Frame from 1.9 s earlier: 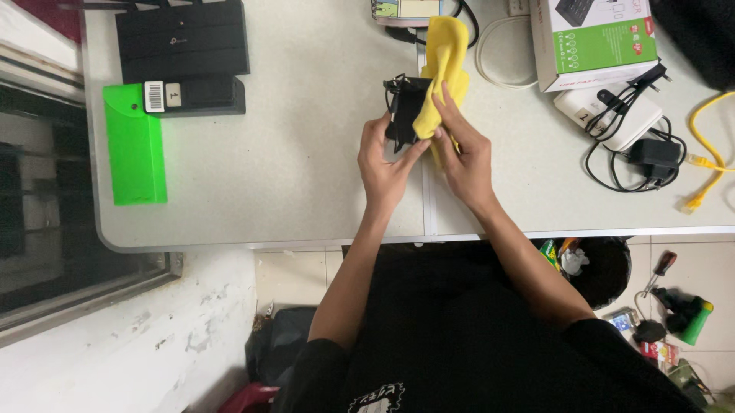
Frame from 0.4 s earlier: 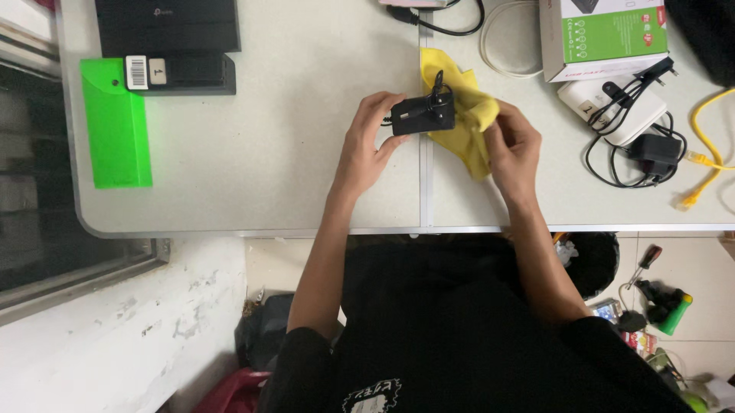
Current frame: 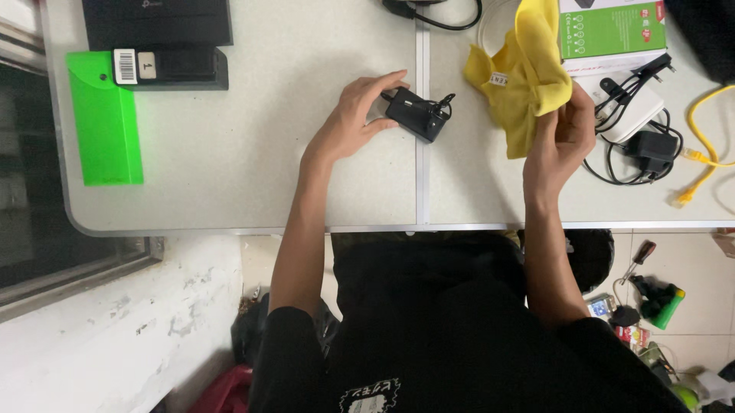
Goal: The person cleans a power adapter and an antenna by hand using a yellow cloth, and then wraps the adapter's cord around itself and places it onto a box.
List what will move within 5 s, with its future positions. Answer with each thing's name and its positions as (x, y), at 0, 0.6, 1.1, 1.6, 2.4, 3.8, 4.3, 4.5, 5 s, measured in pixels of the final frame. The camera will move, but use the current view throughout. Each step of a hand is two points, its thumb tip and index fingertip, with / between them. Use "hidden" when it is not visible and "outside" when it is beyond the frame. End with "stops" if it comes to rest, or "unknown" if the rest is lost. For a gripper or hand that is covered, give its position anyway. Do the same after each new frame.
black power adapter with bundled cord: (416, 114) (412, 82) (411, 88) (417, 93) (417, 98) (408, 106) (408, 112) (406, 114) (401, 114)
yellow cloth: (525, 75) (490, 74) (452, 61) (495, 65) (494, 88) stops
left hand: (397, 129)/(403, 79) (419, 125)/(390, 85) (410, 126)/(408, 95) (411, 131)/(409, 103) (397, 77)/(401, 52) (400, 78)/(399, 61) (396, 89)/(400, 67) (395, 88)/(393, 68) (391, 94)/(391, 78)
right hand: (547, 99)/(559, 80) (477, 120)/(486, 93) (443, 114)/(431, 83) (484, 116)/(476, 82) (428, 130)/(418, 108) (420, 106)/(430, 69) (426, 88)/(429, 77) (427, 91)/(428, 73) (425, 96)/(424, 83)

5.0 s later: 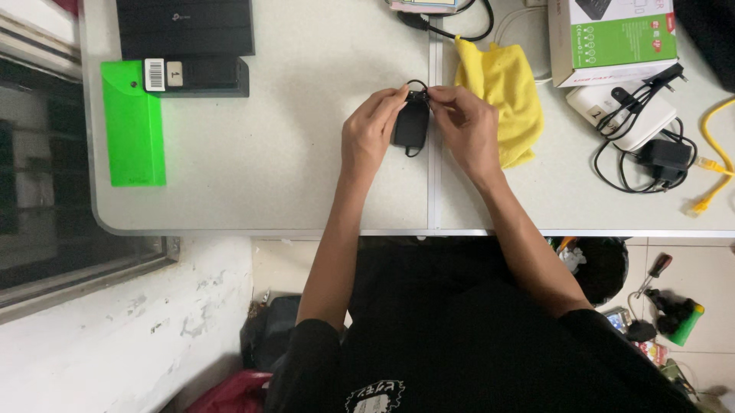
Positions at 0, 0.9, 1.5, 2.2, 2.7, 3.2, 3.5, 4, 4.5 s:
black power adapter with bundled cord: (411, 122) (408, 117) (374, 109) (204, 142) (177, 141) (177, 140) (170, 135) (168, 132) (183, 117)
left hand: (402, 102)/(402, 86) (387, 116)/(383, 99) (386, 143)/(355, 113) (218, 167)/(177, 160) (183, 169)/(143, 165) (213, 180)/(170, 165) (216, 172)/(167, 159) (212, 166)/(167, 153) (316, 126)/(325, 121)
right hand: (435, 105)/(434, 92) (453, 116)/(450, 107) (401, 141)/(393, 109) (249, 175)/(207, 148) (231, 172)/(192, 150) (224, 154)/(182, 135) (220, 151)/(174, 130) (226, 151)/(187, 135) (343, 119)/(344, 122)

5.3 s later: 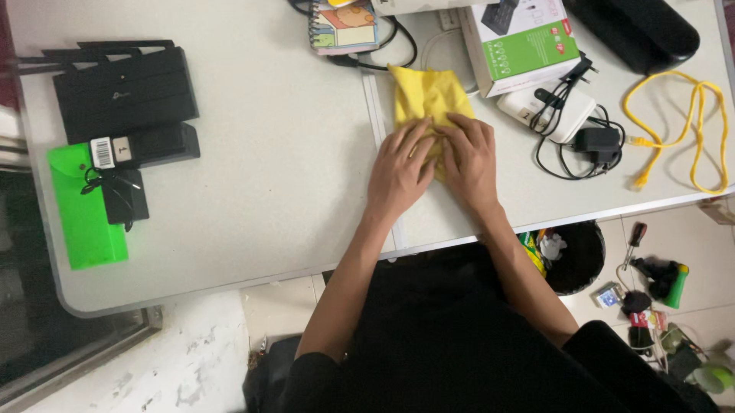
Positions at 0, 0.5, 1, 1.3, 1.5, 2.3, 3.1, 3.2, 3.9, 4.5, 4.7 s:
yellow cloth: (432, 115) (418, 113) (419, 108) (417, 108) (407, 113) stops
black two-pin plug adapter with long cord: (597, 142) (597, 142) (597, 142) (597, 142) (597, 142) (579, 144) (556, 144) (554, 149) (549, 150) (440, 149) (418, 152)
white device wrapped in black cord: (548, 110) (548, 110) (548, 110) (548, 110) (548, 110) (544, 100) (534, 87) (532, 85) (542, 80) stops
left hand: (431, 159)/(429, 140) (438, 167)/(430, 133) (423, 154)/(431, 128) (426, 152)/(433, 126) (458, 152)/(472, 125) (558, 160)/(592, 133) (528, 140)/(547, 118) (525, 137)/(541, 113) (518, 168)/(529, 142) (438, 173)/(416, 147) (410, 173)/(398, 156)
right hand: (447, 144)/(442, 127) (458, 145)/(450, 124) (459, 141)/(453, 124) (473, 137)/(469, 123) (507, 143)/(502, 134) (590, 169)/(619, 139) (566, 160)/(614, 131) (561, 164)/(605, 139) (558, 158)/(592, 146) (454, 168)/(466, 156) (427, 175)/(437, 155)

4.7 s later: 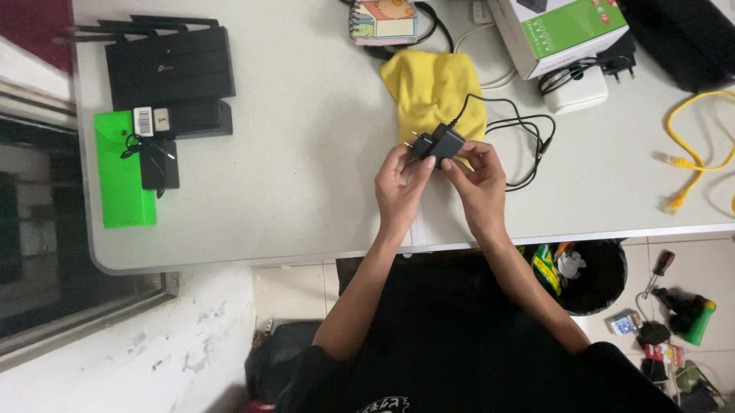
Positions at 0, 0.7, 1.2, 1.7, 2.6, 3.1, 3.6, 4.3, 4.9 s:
black two-pin plug adapter with long cord: (440, 143) (341, 143) (345, 145) (337, 143) (293, 141) stops
left hand: (430, 160)/(420, 141) (333, 143)/(321, 120) (339, 144)/(325, 119) (377, 156)/(391, 123) (428, 172)/(425, 155) (425, 177)/(412, 155) (431, 195)/(436, 175) (443, 164)/(440, 144) (433, 140)/(439, 131)
right hand: (447, 164)/(460, 145) (451, 141)/(453, 123) (465, 140)/(470, 129) (464, 149)/(460, 137) (492, 139)/(486, 133) (471, 153)/(471, 142) (464, 176)/(467, 161) (455, 190)/(453, 173) (472, 163)/(481, 146)

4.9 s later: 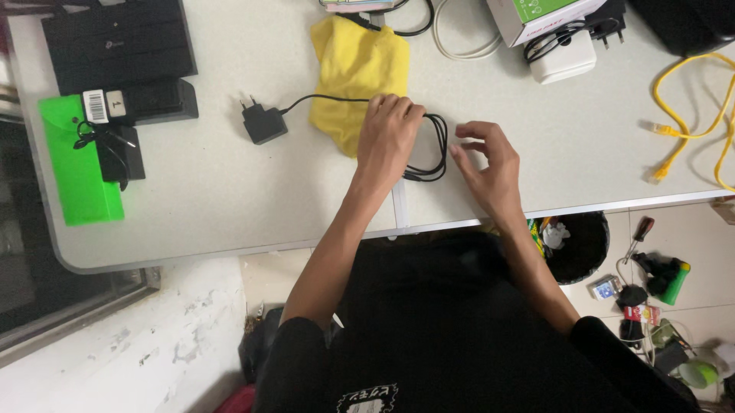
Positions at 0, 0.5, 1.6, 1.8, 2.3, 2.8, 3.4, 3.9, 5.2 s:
black two-pin plug adapter with long cord: (264, 124) (266, 124) (268, 124) (269, 124) (270, 125) (270, 124) (272, 127) (278, 131) (289, 133)
left hand: (410, 121)/(416, 112) (397, 126)/(425, 97) (385, 153)/(387, 136) (373, 148)/(373, 128) (363, 137)/(357, 111) (383, 134)/(382, 102) (369, 123)/(392, 96) (384, 122)/(375, 105) (374, 145)/(357, 117)
right hand: (450, 144)/(460, 126) (429, 164)/(425, 157) (416, 159)/(407, 160) (437, 138)/(436, 115) (411, 140)/(411, 113) (412, 134)/(412, 118) (412, 128)/(415, 111) (398, 124)/(398, 107) (393, 132)/(393, 110)

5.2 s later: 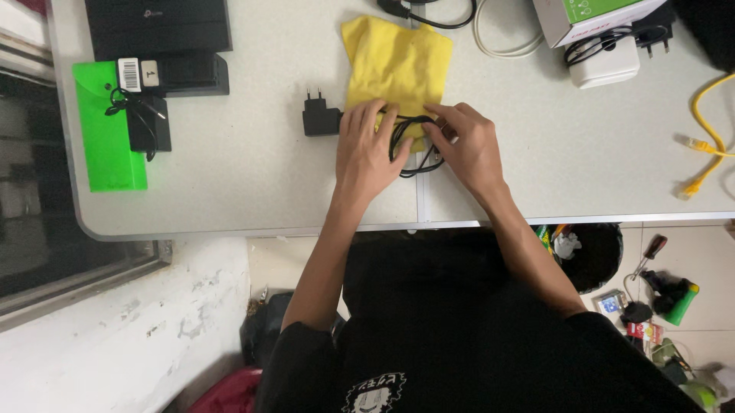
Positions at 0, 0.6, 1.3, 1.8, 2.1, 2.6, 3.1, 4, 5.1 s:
yellow cloth: (396, 76) (396, 76) (396, 76) (396, 76) (396, 76) (361, 80) (350, 41) (362, 44) (362, 44)
black two-pin plug adapter with long cord: (322, 119) (320, 131) (345, 129) (352, 136) (348, 141) (333, 144) (335, 150) (401, 140) (401, 152)
left hand: (406, 139)/(393, 109) (387, 134)/(393, 113) (371, 134)/(371, 117) (389, 139)/(374, 114) (372, 131)/(364, 115) (356, 134)/(351, 120) (354, 140)/(353, 116) (423, 134)/(425, 105) (424, 117)/(429, 108)
right hand: (427, 129)/(429, 106) (422, 144)/(423, 126) (416, 133)/(422, 128) (422, 122)/(422, 112) (409, 131)/(408, 119) (397, 130)/(385, 113) (378, 102)/(369, 68) (456, 123)/(454, 107) (465, 154)/(482, 123)

